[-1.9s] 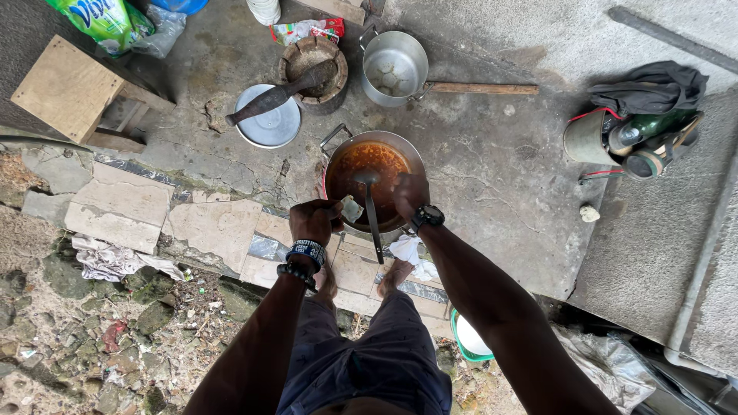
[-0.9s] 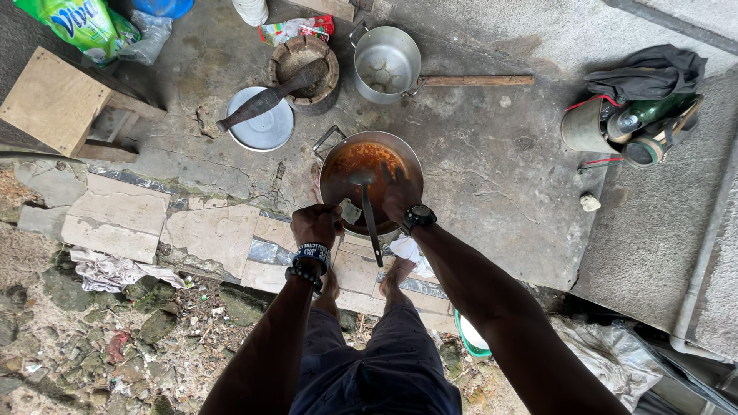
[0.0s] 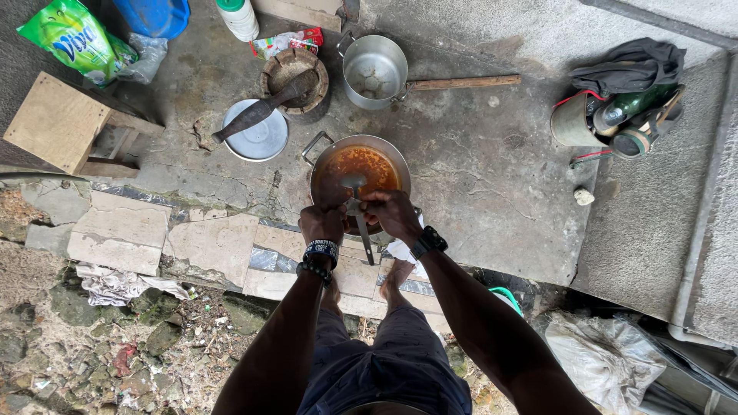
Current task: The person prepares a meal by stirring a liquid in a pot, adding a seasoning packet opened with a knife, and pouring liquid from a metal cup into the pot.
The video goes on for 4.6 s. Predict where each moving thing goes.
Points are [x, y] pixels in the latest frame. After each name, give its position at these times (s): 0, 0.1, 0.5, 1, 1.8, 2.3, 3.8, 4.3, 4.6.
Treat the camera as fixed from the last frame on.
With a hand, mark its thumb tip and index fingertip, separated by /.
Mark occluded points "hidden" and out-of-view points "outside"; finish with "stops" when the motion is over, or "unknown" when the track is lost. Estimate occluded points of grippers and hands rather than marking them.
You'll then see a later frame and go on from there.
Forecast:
small white seasoning wrapper: [353, 207] [355, 209] [349, 208] [345, 209] [416, 171] [439, 158] stops
left hand: [339, 209]/[343, 210] [340, 206]/[342, 213] [336, 210]/[339, 210] [332, 212]/[335, 213] [363, 217]/[365, 214] [354, 228]/[357, 217] [338, 229]/[342, 220] [328, 236]/[333, 224] [331, 232]/[334, 222]
right hand: [366, 207]/[362, 202] [375, 200]/[369, 194] [377, 186]/[387, 193] [376, 208]/[384, 171] [446, 212]/[442, 211] [430, 219]/[408, 192] [397, 261]/[395, 214] [389, 247]/[373, 214] [394, 274]/[377, 240]

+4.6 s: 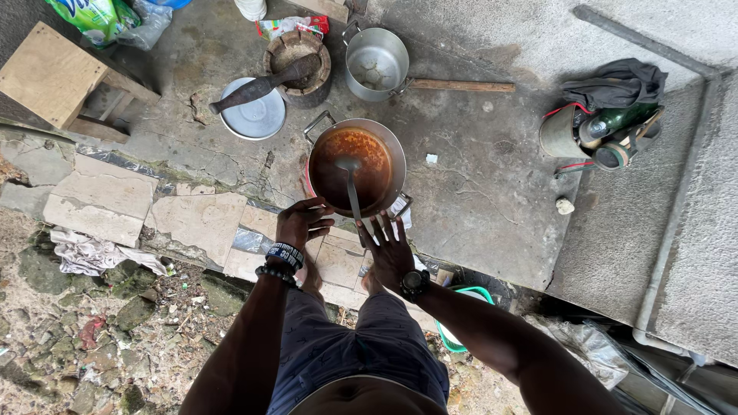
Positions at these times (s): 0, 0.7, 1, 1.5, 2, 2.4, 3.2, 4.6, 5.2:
left hand: [318, 209]/[322, 200] [339, 210]/[342, 202] [315, 199]/[321, 191] [260, 187]/[270, 180] [217, 170]/[254, 173] [101, 104]/[203, 119] outside outside outside
right hand: [377, 257]/[363, 221] [381, 225]/[385, 190] [369, 205]/[367, 191] [366, 198]/[367, 194] [354, 179]/[354, 177] [316, 153]/[314, 152] [237, 62]/[235, 65] outside [201, 0]/[197, 7]

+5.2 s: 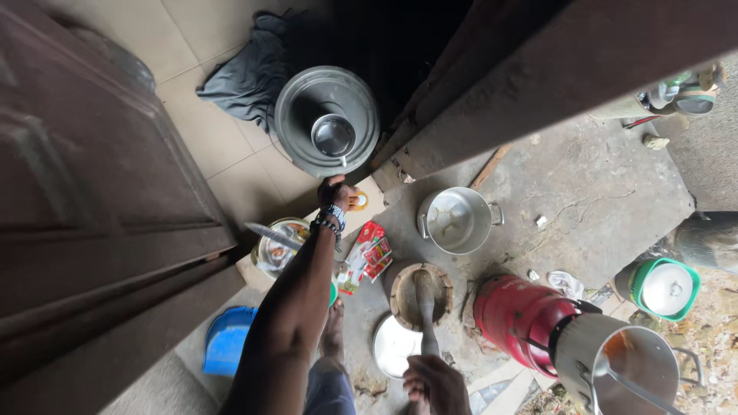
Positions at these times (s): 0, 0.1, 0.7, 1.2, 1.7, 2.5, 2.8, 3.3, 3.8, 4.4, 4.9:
metal cup with handle: [332, 136] [330, 140] [330, 209] outside outside outside outside outside outside outside outside
left hand: [356, 188]/[344, 178] [354, 182]/[339, 173] [337, 223]/[335, 225] [383, 319]/[374, 309] outside/[536, 412] outside outside outside outside [644, 371]/[603, 362] [653, 381]/[620, 364]
right hand: [418, 361]/[412, 362] [409, 375]/[407, 375] [450, 356]/[439, 351] outside outside outside outside outside outside outside [608, 357]/[602, 354]

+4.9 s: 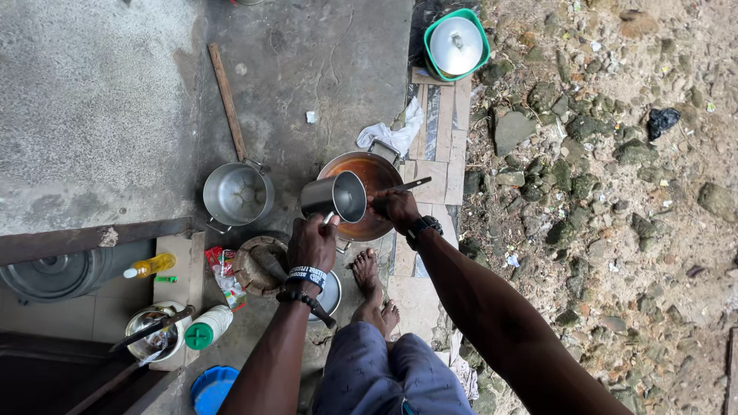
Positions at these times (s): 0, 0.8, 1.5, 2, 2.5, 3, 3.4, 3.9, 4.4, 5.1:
metal cup with handle: [334, 197] [308, 162] [303, 164] [306, 173] [348, 179] [395, 180] [391, 204] [366, 214] [365, 213] [392, 225]
left hand: [337, 218]/[325, 221] [336, 217]/[325, 215] [334, 221]/[324, 214] [334, 215]/[322, 217] [362, 229]/[358, 223] [359, 228]/[364, 209] [355, 207]/[357, 205] [352, 209]/[361, 205] [343, 207]/[344, 205] [356, 242]/[358, 237]
right hand: [373, 197]/[371, 198] [363, 207]/[359, 210] [369, 197]/[369, 202] [370, 197]/[364, 196] [378, 209]/[372, 212] [395, 203]/[395, 206] [405, 223]/[408, 223] [375, 237]/[378, 234] [397, 229]/[402, 231] [419, 242]/[415, 249]

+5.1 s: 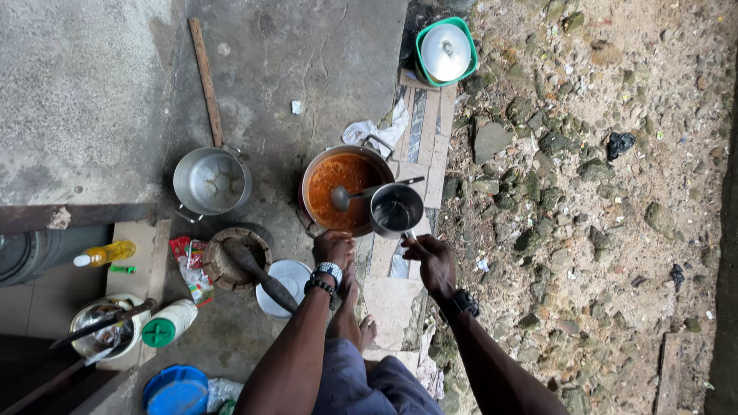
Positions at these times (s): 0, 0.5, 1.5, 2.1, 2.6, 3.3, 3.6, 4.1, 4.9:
metal cup with handle: [397, 210] [427, 276] [275, 376] [108, 354] [8, 261] outside stops
long metal cooking spoon: [368, 191] [368, 191] [368, 191] [368, 191] [368, 191] [368, 191] [368, 191] [368, 191] [340, 195]
left hand: [346, 241]/[348, 236] [401, 309]/[402, 292] [297, 348]/[299, 349] [171, 337]/[175, 335] [86, 257]/[82, 252] [211, 321]/[213, 319] [248, 350]/[229, 316] [245, 308]/[249, 296] [310, 225]/[310, 229]
right hand: [412, 239]/[407, 247] [436, 275]/[428, 281] [414, 341]/[421, 325] [276, 326]/[277, 316] [257, 353]/[261, 343] [247, 333]/[253, 328] [253, 345]/[258, 300] [388, 238]/[396, 218] [366, 215]/[363, 212]

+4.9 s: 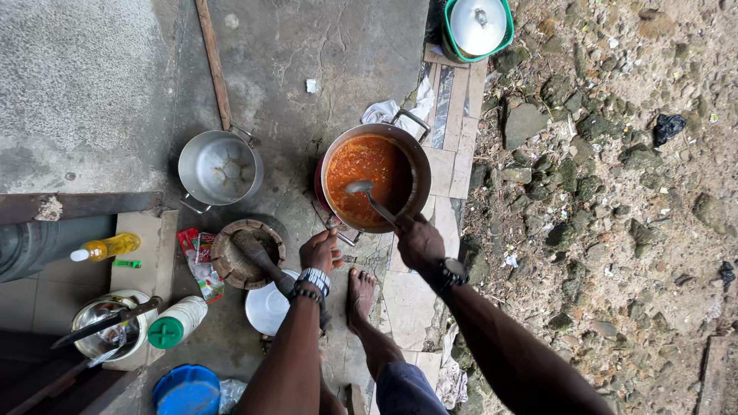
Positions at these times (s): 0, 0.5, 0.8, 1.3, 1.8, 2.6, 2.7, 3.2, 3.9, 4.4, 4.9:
long metal cooking spoon: [376, 204] [373, 214] [376, 218] [389, 196] [382, 221] [382, 211] [398, 204] [397, 206] [381, 200] [397, 210] [365, 180]
left hand: [334, 232]/[333, 236] [334, 224]/[336, 235] [329, 223]/[331, 229] [322, 271]/[322, 271] [314, 302]/[316, 302] [301, 315]/[302, 313] [301, 315]/[302, 313] [297, 318]/[299, 315] stops
right hand: [401, 228]/[397, 223] [393, 244]/[393, 231] [396, 249]/[400, 244] [403, 224]/[402, 220] [403, 236]/[398, 229] [401, 231]/[399, 223] [410, 228]/[410, 223] [406, 226]/[402, 223] [396, 210]/[395, 210] [407, 231]/[410, 232] [376, 216]/[378, 202]

